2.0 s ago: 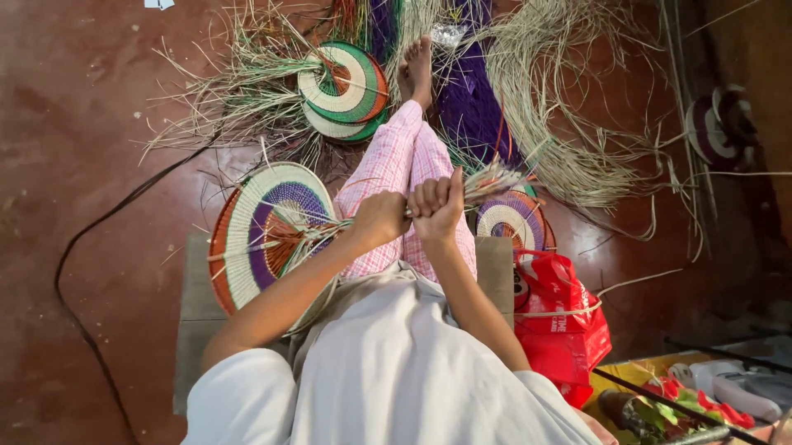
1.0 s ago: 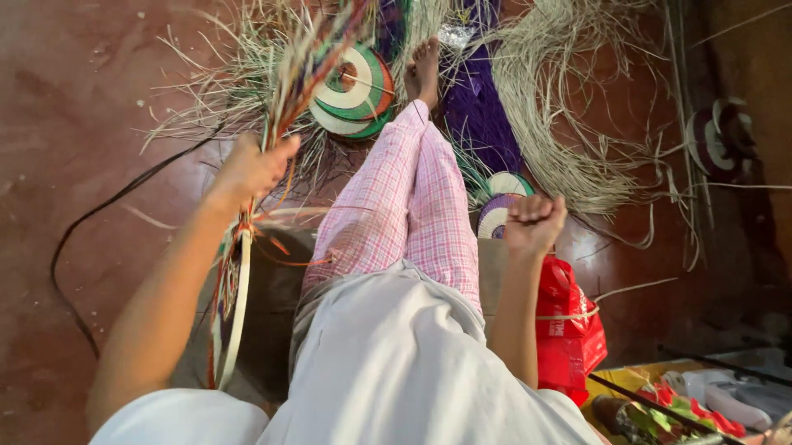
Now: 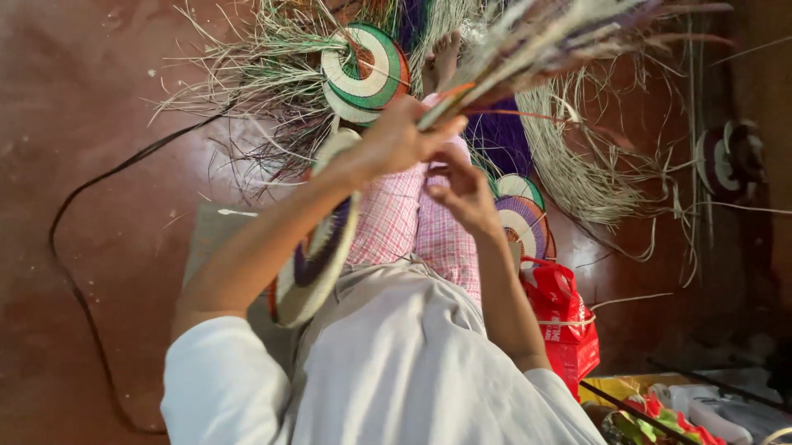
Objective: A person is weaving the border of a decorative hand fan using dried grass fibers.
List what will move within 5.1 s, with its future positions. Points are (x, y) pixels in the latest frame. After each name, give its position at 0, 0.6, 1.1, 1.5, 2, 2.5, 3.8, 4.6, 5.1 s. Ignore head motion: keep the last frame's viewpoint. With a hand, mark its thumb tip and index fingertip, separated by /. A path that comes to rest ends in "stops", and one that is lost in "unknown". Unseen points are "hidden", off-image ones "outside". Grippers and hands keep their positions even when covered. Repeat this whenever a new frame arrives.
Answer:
round woven fan with purple ring and grass fiber handle: (317, 235) (336, 240) (344, 249) (342, 246) (322, 227) (263, 158) (314, 198) (262, 84) (276, 179)
left hand: (460, 130)/(447, 150) (485, 164)/(460, 178) (442, 216)/(424, 200) (474, 170)/(439, 197) (469, 150)/(441, 173) (418, 112)/(415, 107) (442, 100)/(422, 117) (407, 186)/(399, 194) (432, 137)/(420, 130)
right hand: (423, 189)/(424, 156) (401, 191)/(393, 170) (409, 202)/(401, 190) (397, 203)/(384, 190) (460, 172)/(451, 152) (559, 186)/(571, 131) (480, 95)/(483, 77) (456, 151)/(460, 154) (427, 189)/(421, 182)

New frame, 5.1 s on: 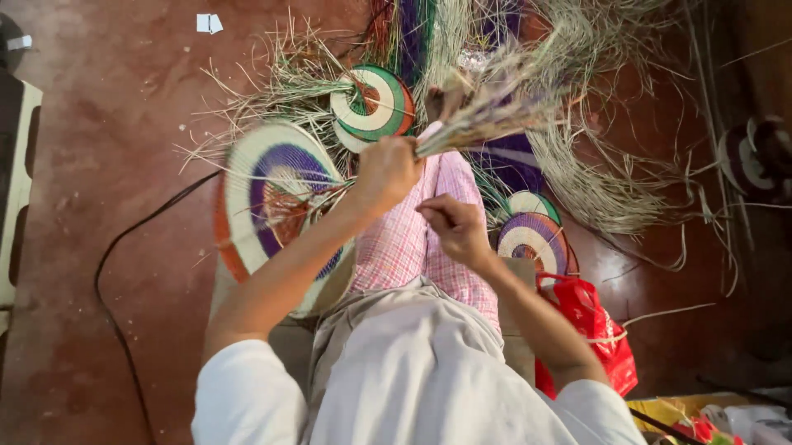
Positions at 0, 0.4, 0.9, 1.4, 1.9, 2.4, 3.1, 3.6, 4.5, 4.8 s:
round woven fan with purple ring and grass fiber handle: (287, 213) (276, 171) (246, 222) (313, 299) (320, 284) (311, 264) (297, 263) (298, 262) (308, 255) (308, 254)
left hand: (429, 162)/(418, 157) (407, 240)/(401, 245) (404, 200)/(401, 205) (418, 204)/(398, 223) (370, 163)/(390, 166) (358, 164)/(380, 152) (363, 157)/(365, 134) (363, 157)/(363, 134) (370, 159)/(369, 150) (384, 163)/(383, 153)
right hand: (427, 211)/(420, 205) (440, 217)/(433, 207) (412, 224)/(410, 224) (415, 213)/(422, 219) (404, 179)/(390, 182) (376, 179)/(376, 172) (371, 174)/(373, 178) (371, 164)/(372, 169) (380, 161)/(382, 167) (388, 157)/(404, 144)

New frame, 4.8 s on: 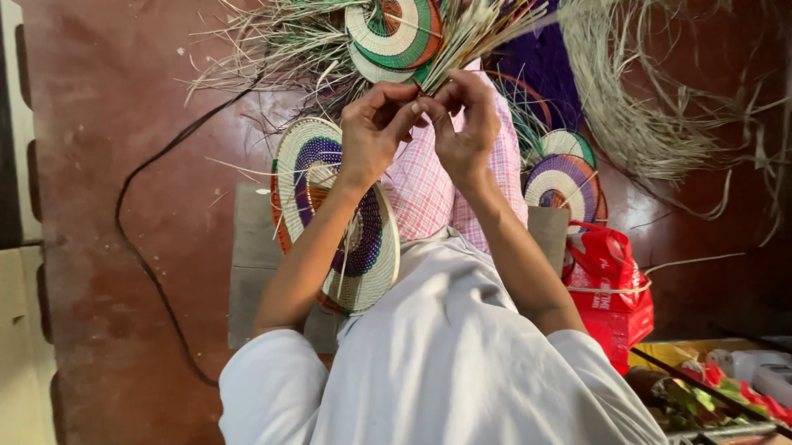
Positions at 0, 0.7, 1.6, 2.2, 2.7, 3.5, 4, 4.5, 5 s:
round woven fan with purple ring and grass fiber handle: (334, 213) (366, 221) (463, 189) (488, 181) (503, 195) (493, 199) (496, 200) (546, 215) (533, 185)
left hand: (420, 107)/(418, 94) (468, 139)/(466, 105) (512, 69)/(523, 49) (525, 110)/(537, 94) (526, 135)/(540, 115) (533, 138)/(543, 118) (532, 155)/(538, 128) (581, 178)/(581, 154) (560, 99)/(590, 58)
right hand: (425, 100)/(447, 84) (465, 86)/(468, 90) (512, 114)/(502, 96) (553, 146)/(551, 139) (596, 162)/(574, 160) (497, 187)/(500, 191) (541, 176)/(538, 176) (655, 191)/(643, 209) (619, 161)/(604, 157)

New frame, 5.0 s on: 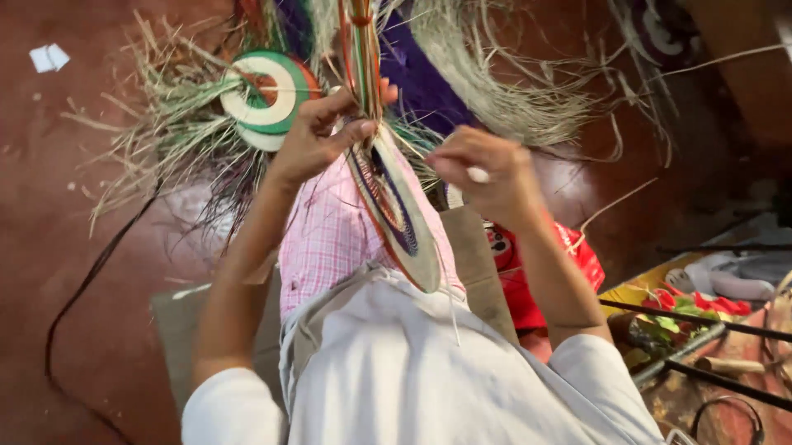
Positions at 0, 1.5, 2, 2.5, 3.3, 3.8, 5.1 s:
round woven fan with purple ring and grass fiber handle: (394, 204) (352, 206) (356, 197) (372, 194) (374, 218) (326, 204) (285, 211)
left hand: (379, 126)/(388, 85) (342, 126)/(357, 123) (371, 124)/(358, 135) (380, 141)/(380, 124) (352, 148)/(317, 77) (317, 142)/(314, 140) (242, 134)/(251, 148)
right hand: (444, 160)/(434, 161) (354, 160)/(363, 148) (402, 118)/(387, 112) (450, 131)/(421, 121) (381, 157)/(375, 158) (345, 161)/(349, 157) (384, 111)/(357, 122)

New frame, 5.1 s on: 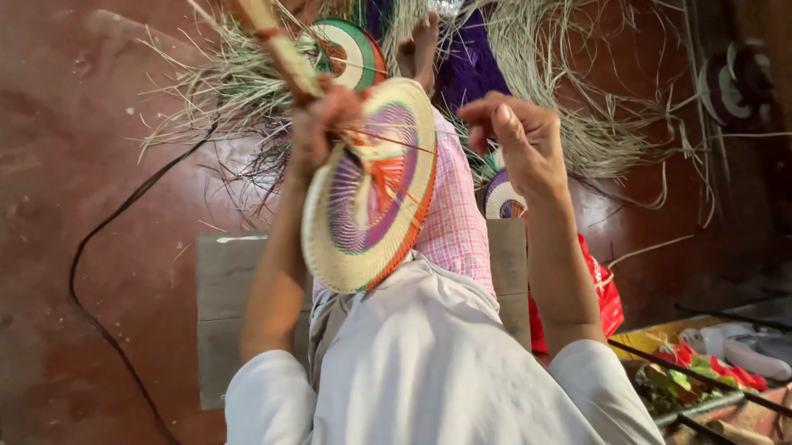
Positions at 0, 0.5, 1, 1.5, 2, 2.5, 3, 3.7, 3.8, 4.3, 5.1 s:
round woven fan with purple ring and grass fiber handle: (369, 183) (325, 201) (315, 183) (338, 174) (350, 172) (334, 173) (323, 142) (307, 147) (305, 152) (301, 165) (294, 161)
left hand: (352, 100)/(353, 116) (234, 114)/(235, 134) (197, 89)/(212, 119) (221, 87)/(234, 114) (241, 81)/(251, 109) (221, 86)/(231, 113) (219, 45)/(227, 76) (198, 48)/(206, 78) (193, 54)/(203, 82) (180, 70)/(194, 96) (173, 73)/(187, 101)
right hand: (500, 109)/(464, 114) (523, 126)/(506, 131) (465, 112)/(460, 118) (453, 100)/(450, 103) (450, 90)/(447, 92) (458, 93)/(455, 96) (475, 82)/(471, 84) (479, 104)/(475, 108) (480, 110)/(476, 114) (484, 119)/(481, 123) (515, 81)/(507, 77)

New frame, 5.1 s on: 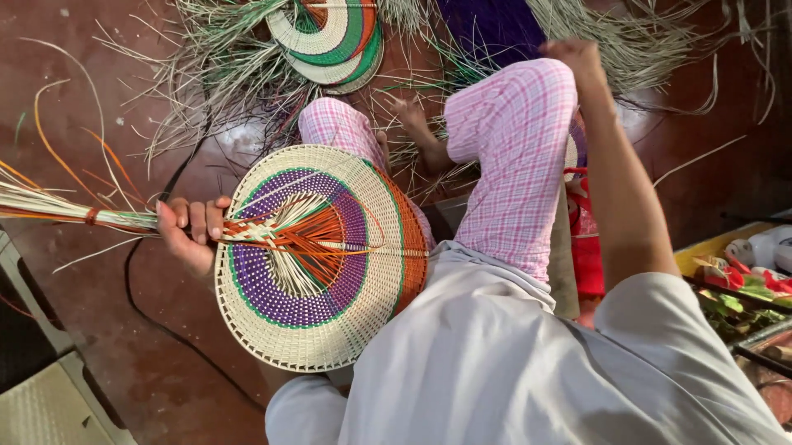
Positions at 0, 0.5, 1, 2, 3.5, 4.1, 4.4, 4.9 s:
round woven fan with purple ring and grass fiber handle: (317, 253) (313, 262) (314, 260) (312, 259) (307, 270) stops
left hand: (160, 207)/(185, 228) (155, 217)/(180, 240) (156, 215)/(181, 235) (154, 215)/(179, 234) (151, 239)/(178, 256) (157, 233)/(183, 250) (152, 240)/(179, 258) (153, 241)/(179, 258)
right hand: (548, 62)/(538, 58) (550, 67)/(545, 61) (556, 74)/(549, 75) (538, 82)/(530, 86) (532, 86)/(525, 91) (545, 103)/(540, 108) (534, 98)/(529, 105) (541, 97)/(534, 101)

